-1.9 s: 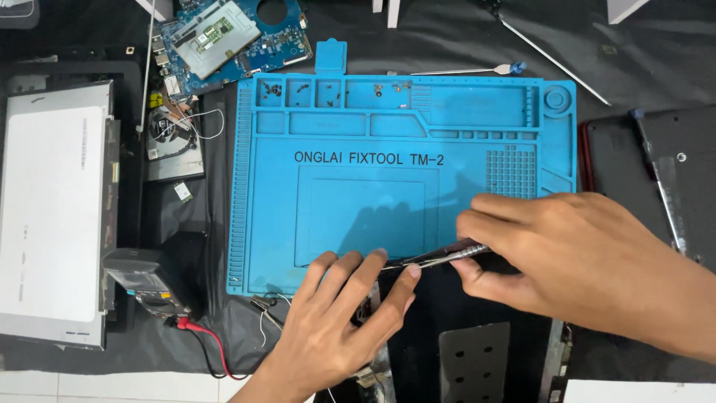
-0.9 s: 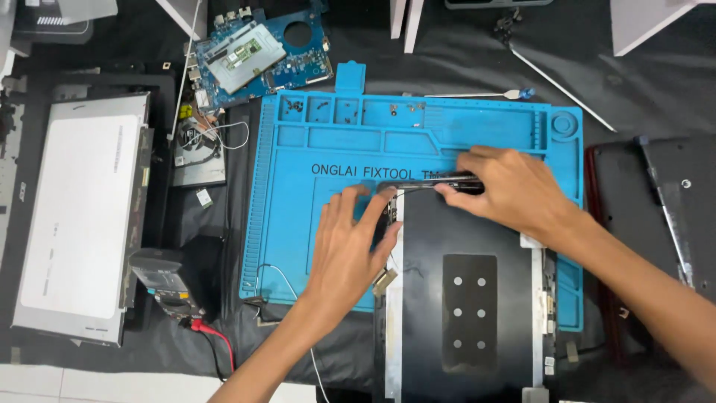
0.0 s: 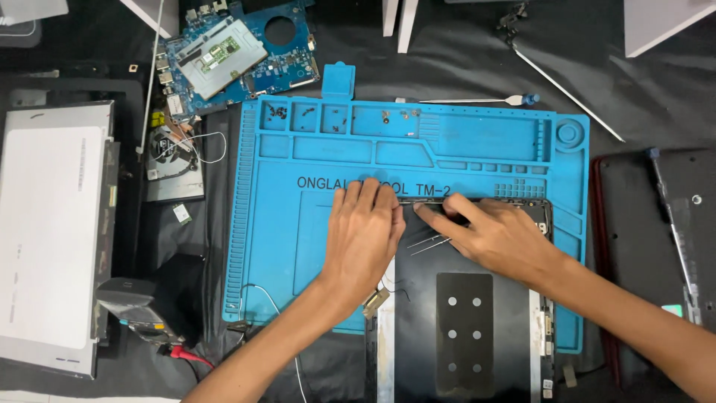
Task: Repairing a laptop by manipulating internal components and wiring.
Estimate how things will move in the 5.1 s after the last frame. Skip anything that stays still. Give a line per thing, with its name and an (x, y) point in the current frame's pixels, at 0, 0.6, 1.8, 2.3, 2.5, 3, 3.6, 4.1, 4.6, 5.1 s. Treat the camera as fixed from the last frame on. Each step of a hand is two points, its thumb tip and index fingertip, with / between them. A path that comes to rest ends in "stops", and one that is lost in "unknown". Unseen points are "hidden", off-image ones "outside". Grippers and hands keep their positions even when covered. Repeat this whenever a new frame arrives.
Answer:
black laptop screen lid: (462, 328) (461, 326) (465, 330) (464, 329) (465, 331) (465, 330) (464, 330) (465, 330) (475, 339) (489, 382)
metal tweezers: (441, 238) (439, 238) (439, 238) (432, 237) (431, 236) (429, 235) (431, 233) (435, 212) (432, 205) (459, 257)
left hand: (396, 214)/(390, 211) (394, 215)/(389, 207) (387, 212)/(381, 206) (374, 218)/(370, 213) (375, 240)/(362, 238) (369, 211)/(359, 215) (353, 206)/(342, 208) (370, 240)/(355, 229) (392, 266)/(368, 231) (405, 332)/(383, 278)
right hand: (454, 232)/(423, 209) (456, 228)/(419, 207) (441, 240)/(405, 209) (439, 240)/(402, 207) (439, 243)/(399, 203) (438, 240)/(402, 203) (438, 239)/(402, 202) (430, 223)/(399, 198) (414, 237)/(410, 208) (450, 301)/(447, 269)

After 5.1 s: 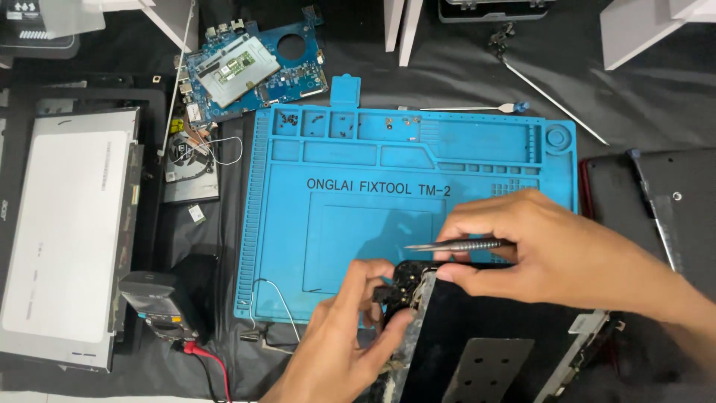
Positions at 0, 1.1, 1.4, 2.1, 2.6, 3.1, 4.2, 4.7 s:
metal tweezers: (459, 245) (475, 264) (479, 251) (476, 252) (476, 250) (474, 249) (477, 252) (471, 252)
thin laptop wires: (379, 291) (379, 291) (379, 291) (390, 355) (401, 337) (412, 322) (414, 286) (404, 276)
left hand: (408, 320)/(387, 269) (384, 329)/(395, 301) (381, 327)/(392, 305) (376, 304)/(372, 297) (412, 339)/(411, 324) (413, 326)/(399, 311) (411, 305)/(406, 291) (401, 293)/(398, 281)
right hand: (450, 285)/(447, 258) (461, 283)/(448, 257) (480, 269)/(450, 258) (468, 268)/(446, 252) (468, 265)/(446, 250) (467, 265)/(450, 254) (460, 272)/(450, 251) (463, 285)/(443, 254)

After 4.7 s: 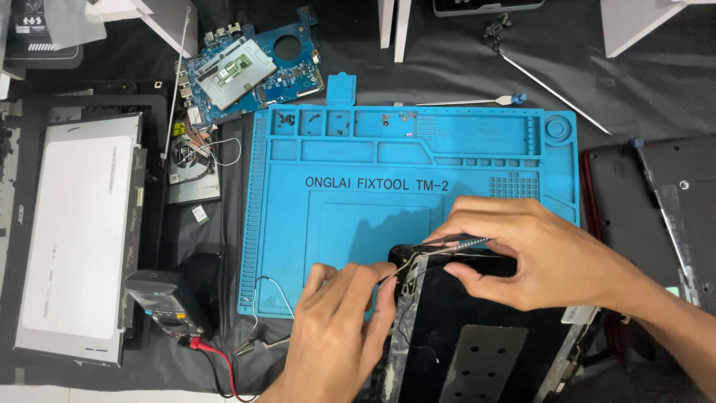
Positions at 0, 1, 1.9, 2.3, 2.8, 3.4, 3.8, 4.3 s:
metal tweezers: (461, 244) (447, 256) (435, 288) (436, 287) (455, 250) (445, 242) stops
thin laptop wires: (397, 271) (404, 257) (401, 243) (400, 243) (405, 245) (396, 245) (391, 252) (393, 252)
left hand: (391, 287)/(387, 275) (404, 269)/(399, 256) (394, 253)/(395, 240) (395, 252)/(395, 239) (397, 256)/(396, 242) (385, 272)/(389, 253) (411, 299)/(392, 302) (401, 287)/(386, 294)
right hand: (454, 277)/(434, 247) (447, 272)/(428, 244) (467, 245)/(434, 225) (466, 249)/(434, 226) (451, 265)/(436, 233) (437, 259)/(426, 232) stops

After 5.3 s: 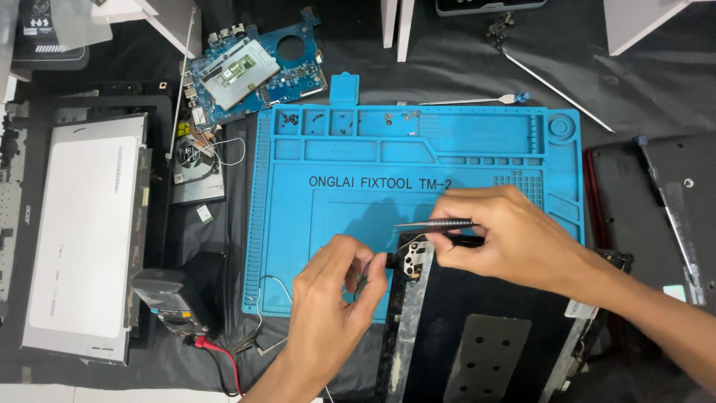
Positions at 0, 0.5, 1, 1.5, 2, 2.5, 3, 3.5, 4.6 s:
black laptop screen lid: (488, 350) (489, 350) (490, 351) (493, 352) (492, 353) (494, 356) (510, 358) (509, 359) (504, 360)
metal tweezers: (443, 224) (450, 224) (448, 221) (449, 226) (456, 224) (453, 230) (463, 224) (472, 227) (464, 233)
thin laptop wires: (396, 250) (398, 252) (405, 248) (424, 240) (427, 240) (431, 243) (443, 248) (439, 251) (425, 255)
left hand: (384, 260)/(365, 266) (385, 263)/(365, 266) (405, 275)/(389, 274) (419, 297)/(414, 280) (420, 293)/(413, 282) (422, 293)/(416, 281) (426, 314)/(423, 303) (426, 297)/(410, 296) (423, 293)/(408, 288)
right hand: (432, 248)/(441, 232) (444, 254)/(448, 242) (444, 251)/(448, 240) (442, 255)/(453, 242) (451, 250)/(447, 244) (447, 254)/(451, 241) (478, 252)/(481, 246) (477, 260)/(465, 255) (463, 261)/(453, 241)

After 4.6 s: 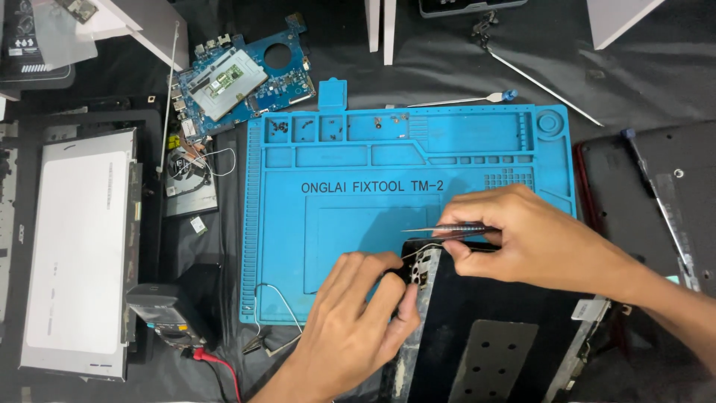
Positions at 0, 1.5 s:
left hand: (414, 292)/(398, 287) (395, 302)/(421, 246)

